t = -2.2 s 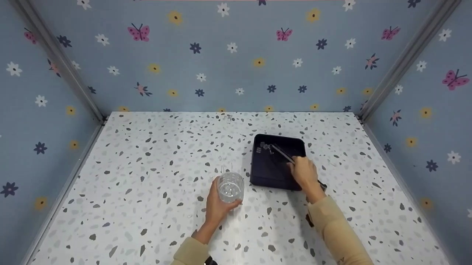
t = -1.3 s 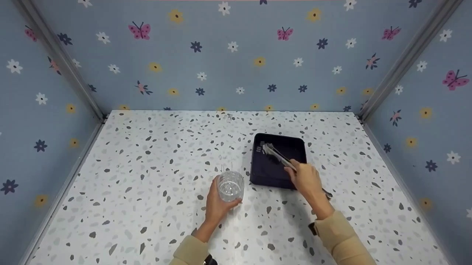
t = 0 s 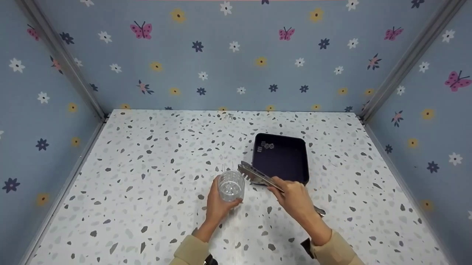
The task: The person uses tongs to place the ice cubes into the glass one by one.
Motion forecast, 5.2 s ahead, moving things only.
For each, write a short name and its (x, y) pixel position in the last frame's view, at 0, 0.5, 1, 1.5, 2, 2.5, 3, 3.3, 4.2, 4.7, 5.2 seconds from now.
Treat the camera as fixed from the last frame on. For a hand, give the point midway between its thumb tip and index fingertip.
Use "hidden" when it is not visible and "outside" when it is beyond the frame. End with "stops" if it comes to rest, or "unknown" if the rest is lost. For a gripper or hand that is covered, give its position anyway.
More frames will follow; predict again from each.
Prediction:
metal tongs: (277, 187) (273, 191) (275, 190) (282, 186) (287, 179) (289, 173) (290, 169) (287, 166) (283, 163) (281, 161) (280, 158)
right hand: (264, 181) (259, 186) (261, 183) (269, 179) (276, 172) (281, 166) (281, 163) (279, 161) (274, 159) (271, 156) (271, 153)

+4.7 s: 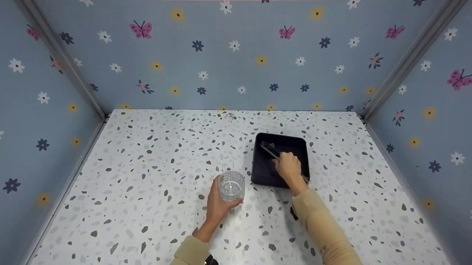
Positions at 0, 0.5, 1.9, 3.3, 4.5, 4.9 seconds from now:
metal tongs: (282, 160) (281, 158) (283, 158) (286, 168) (274, 186) (272, 189)
clear ice cube: (261, 148) (261, 148) (264, 147) (258, 150) (238, 166) (235, 170)
right hand: (272, 156) (271, 153) (275, 154) (276, 165) (259, 181) (257, 184)

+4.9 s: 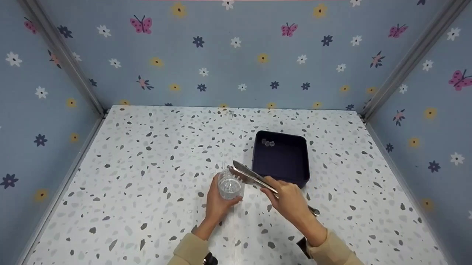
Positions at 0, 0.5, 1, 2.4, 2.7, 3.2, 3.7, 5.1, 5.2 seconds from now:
metal tongs: (272, 188) (273, 187) (285, 183) (298, 165) (298, 163) (298, 160) (297, 157) (292, 156) (292, 156)
right hand: (257, 182) (260, 180) (271, 175) (287, 158) (287, 157) (288, 155) (289, 154) (282, 151) (282, 151)

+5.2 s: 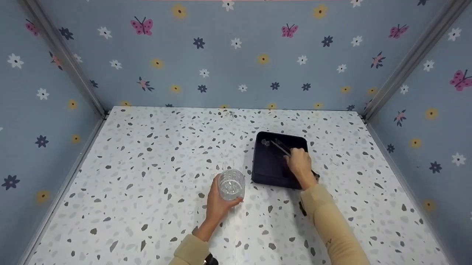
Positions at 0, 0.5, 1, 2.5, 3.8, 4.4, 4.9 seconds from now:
metal tongs: (293, 157) (293, 157) (293, 157) (300, 165) (285, 186) (275, 191) (276, 191)
clear ice cube: (274, 144) (274, 144) (273, 144) (273, 147) (249, 164) (237, 171) hidden
right hand: (283, 152) (283, 150) (283, 151) (288, 159) (271, 179) (262, 185) (261, 183)

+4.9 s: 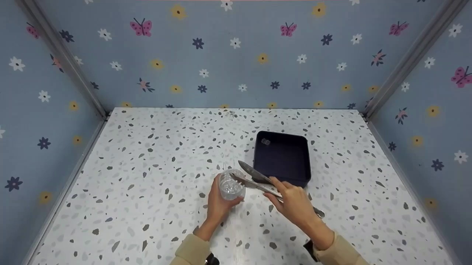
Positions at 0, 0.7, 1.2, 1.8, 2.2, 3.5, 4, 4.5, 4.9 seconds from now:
metal tongs: (276, 190) (289, 183) (297, 174) (300, 165) (297, 159) (293, 151) stops
right hand: (261, 183) (276, 175) (285, 167) (288, 158) (286, 153) (281, 146) stops

